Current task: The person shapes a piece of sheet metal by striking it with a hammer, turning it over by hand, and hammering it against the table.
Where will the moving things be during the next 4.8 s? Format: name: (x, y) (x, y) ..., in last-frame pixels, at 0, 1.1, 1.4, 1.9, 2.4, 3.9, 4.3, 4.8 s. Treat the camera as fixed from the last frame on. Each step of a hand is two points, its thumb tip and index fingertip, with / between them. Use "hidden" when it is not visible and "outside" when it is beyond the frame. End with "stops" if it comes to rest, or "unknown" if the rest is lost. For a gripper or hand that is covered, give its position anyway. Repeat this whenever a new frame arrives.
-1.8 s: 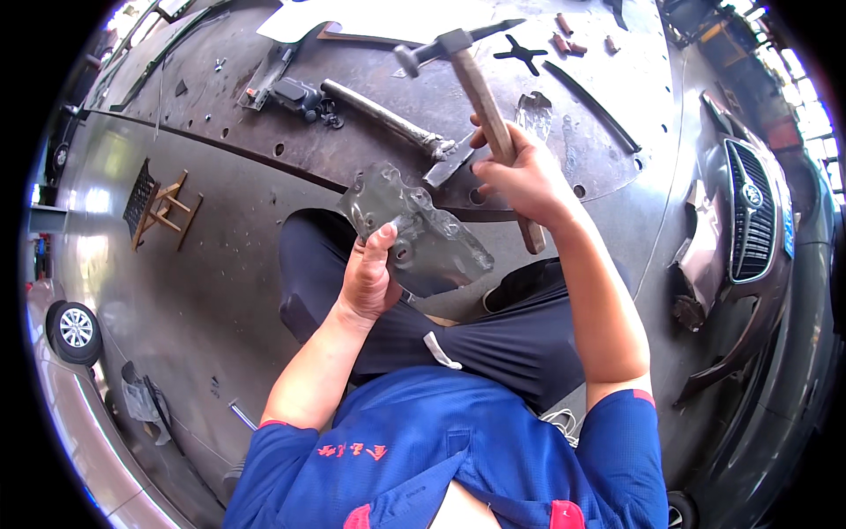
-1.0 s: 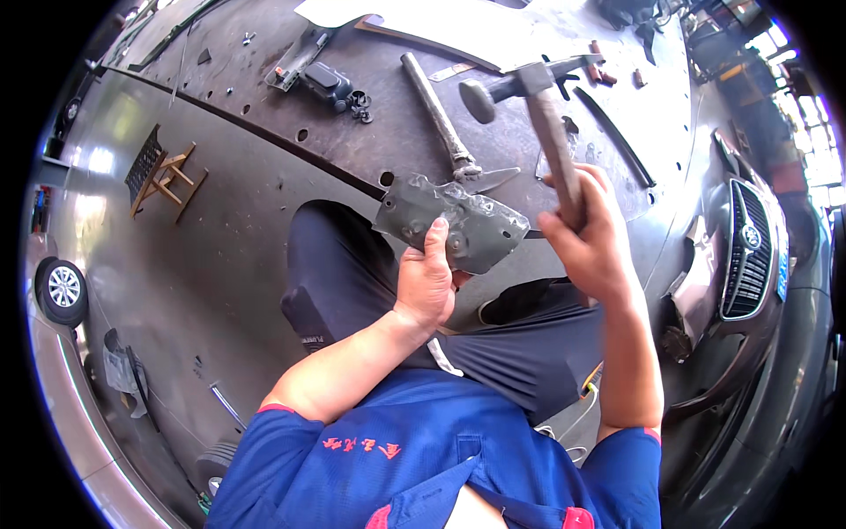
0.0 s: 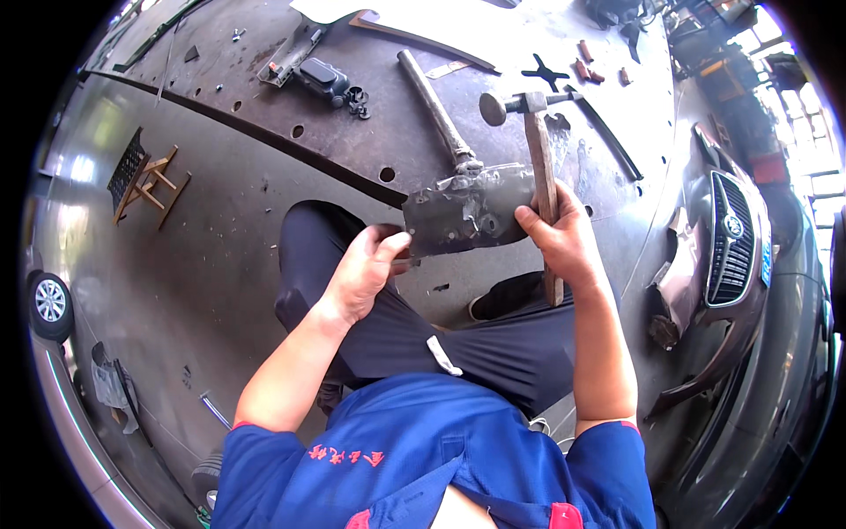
wooden-handled body hammer: (542, 172) (560, 245) (513, 256) (581, 259) (626, 326) (594, 331) (624, 324) (524, 255)
left hand: (404, 231)/(410, 230) (445, 211)/(459, 208) (444, 213)/(456, 211) (443, 208)/(457, 205) (443, 209)/(458, 203) (456, 208)/(460, 217) (460, 207)/(465, 215) (458, 203)/(463, 211)
right hand: (520, 208)/(531, 202) (528, 298)/(527, 290) (498, 300)/(506, 296) (530, 300)/(534, 308) (540, 327)/(550, 324) (528, 323)/(530, 326) (533, 312)/(539, 320) (509, 291)/(521, 298)

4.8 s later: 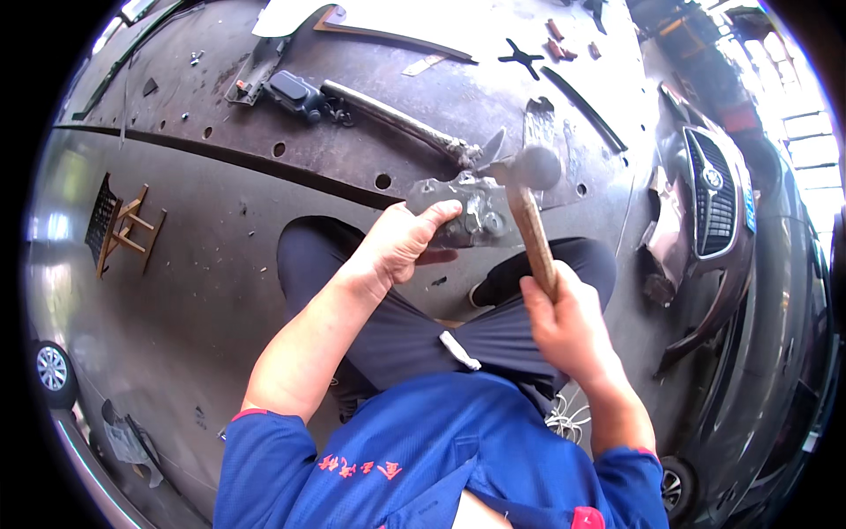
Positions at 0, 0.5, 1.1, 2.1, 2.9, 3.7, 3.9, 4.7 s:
dented grey sheet metal plate: (473, 213) (473, 211) (473, 209) (274, 69) (325, 29) (375, 19) (361, 17) (373, 111)
wooden-handled body hammer: (535, 245) (551, 250) (552, 233) (423, 87) (488, 126) (448, 187) (438, 177) (472, 216)
metal-handled hammer: (403, 123) (403, 123) (403, 123) (403, 123) (496, 92) (429, 152) (419, 143) (417, 162)
left hand: (461, 202)/(465, 207) (459, 202)/(464, 208) (456, 205)/(460, 207) (242, 104)/(265, 99) (294, 49)/(308, 49) (333, 28)/(344, 32) (316, 28)/(333, 28) (323, 117)/(342, 107)
right hand: (527, 283)/(538, 287) (536, 280)/(548, 281) (539, 275)/(548, 279) (425, 123)/(452, 111) (512, 154)/(528, 139) (465, 171)/(466, 166) (456, 163)/(454, 158) (484, 235)/(502, 221)

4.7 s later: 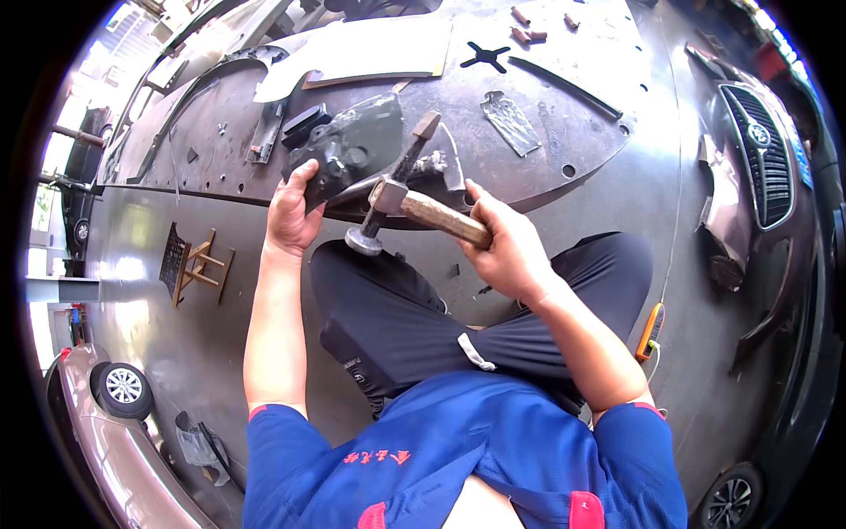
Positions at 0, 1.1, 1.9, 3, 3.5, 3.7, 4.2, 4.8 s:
dented grey sheet metal plate: (348, 149) (356, 164) (481, 242) (508, 226) (513, 227) (523, 220) stops
wooden-handled body hammer: (447, 220) (567, 114) (590, 126) (590, 126) (590, 126) (585, 122) (651, 179) (741, 283)
left hand: (309, 165)/(322, 153) (317, 199)/(332, 188) (465, 300)/(466, 286) (485, 239)/(489, 232) (495, 237)/(499, 233) (503, 232)/(508, 229) (507, 229)/(510, 227) (511, 222)/(515, 231)
right hand: (466, 235)/(480, 219) (577, 142)/(588, 130) (511, 264)/(478, 230) (542, 230)/(544, 222) (577, 211)/(587, 200) (616, 172)/(624, 140) (629, 255)/(621, 245) (671, 308)/(665, 295)

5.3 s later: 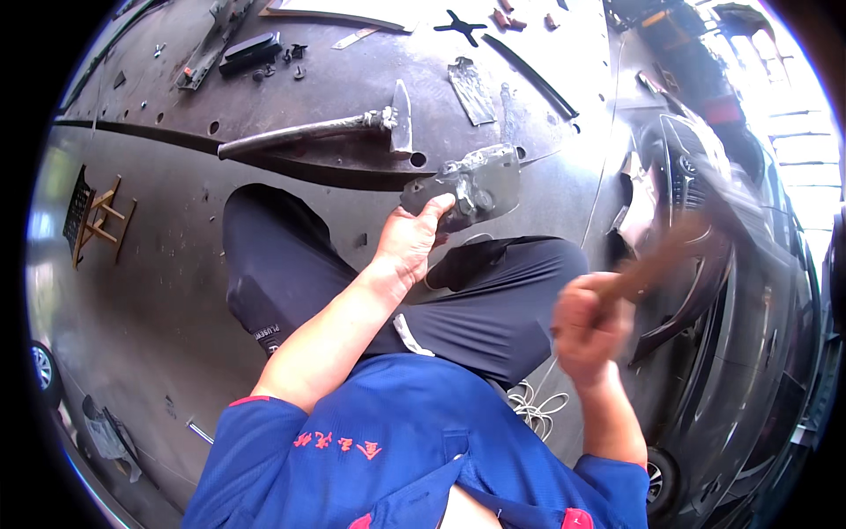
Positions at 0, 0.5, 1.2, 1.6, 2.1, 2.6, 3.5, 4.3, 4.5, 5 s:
dented grey sheet metal plate: (463, 188) (459, 190) (464, 189) (463, 182) (466, 175) (468, 171) (462, 174) (458, 175) stops
wooden-handled body hammer: (645, 270) (539, 224) (556, 210) (570, 203) (648, 214) (649, 257) (543, 197) (595, 200) (526, 199) (588, 195)
left hand: (452, 194)/(450, 197) (456, 197)/(458, 194) (451, 187)/(450, 188) (456, 189)/(456, 194) (459, 177)/(461, 188) (458, 172)/(460, 185) (447, 175)/(451, 193) (449, 172)/(451, 191) (447, 171)/(451, 184) (442, 177)/(445, 195)
right hand: (573, 287)/(574, 292) (528, 279)/(540, 283) (546, 262)/(559, 268) (543, 269)/(553, 276) (579, 270)/(579, 284) (569, 269)/(570, 283) (536, 247)/(547, 253) (542, 252)/(554, 258) (520, 253)/(534, 256) (548, 246)/(561, 253)

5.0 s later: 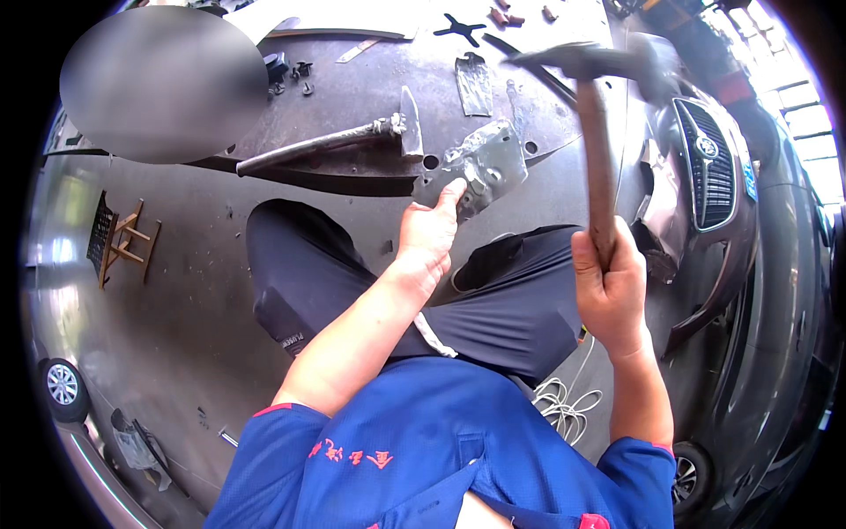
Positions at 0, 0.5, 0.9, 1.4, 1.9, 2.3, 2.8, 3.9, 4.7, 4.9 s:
dented grey sheet metal plate: (472, 171) (482, 177) (484, 170) (484, 169) (480, 166) (476, 163) (477, 168) (472, 163) (508, 200) (519, 203)
wooden-handled body hammer: (600, 179) (600, 201) (619, 190) (532, 213) (600, 170) (574, 195) (580, 193) (561, 196) (594, 230) (606, 231)
left hand: (459, 175)/(464, 193) (469, 181)/(476, 193) (475, 167)/(478, 183) (475, 168)/(479, 174) (467, 167)/(471, 173) (464, 175)/(466, 180) (460, 173)/(463, 182) (456, 172)/(456, 183) (497, 193)/(515, 195) (506, 226)/(520, 209)
right hand: (566, 234)/(580, 241) (558, 253)/(570, 258) (572, 253)/(580, 259) (549, 251)/(565, 257) (575, 229)/(586, 239) (566, 248)/(573, 257) (561, 240)/(570, 248) (551, 249)/(559, 256) (575, 275)/(567, 285) (572, 273)/(570, 277)

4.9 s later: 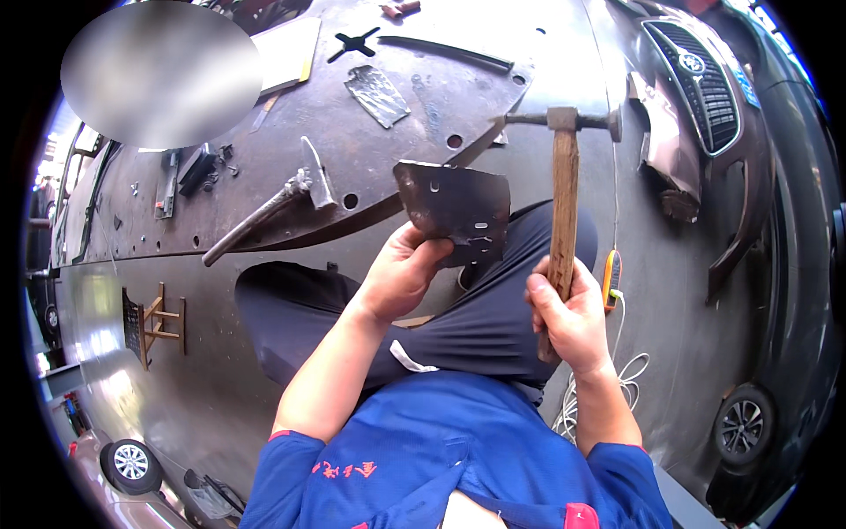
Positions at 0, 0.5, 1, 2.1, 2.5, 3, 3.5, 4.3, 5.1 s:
dented grey sheet metal plate: (455, 212) (472, 311) (435, 246) (434, 257) (429, 218) (437, 198) (435, 185) (445, 182) (431, 179)
wooden-handled body hammer: (564, 212) (530, 207) (532, 195) (455, 118) (504, 91) (545, 154) (577, 164) (808, 146) (708, 74)
left hand: (447, 241)/(459, 218) (462, 339)/(474, 322) (441, 293)/(438, 264) (355, 280)/(400, 251) (426, 240)/(448, 239) (437, 212)/(459, 224) (435, 196)/(459, 209) (439, 195)/(462, 213) (425, 186)/(448, 206)
right hand: (532, 274)/(535, 277) (500, 280)/(498, 250) (489, 262)/(496, 236) (460, 187)/(472, 169) (508, 162)/(521, 151) (522, 236)/(525, 222) (515, 217)/(525, 201) (685, 190)/(638, 145) (685, 181)/(662, 146)

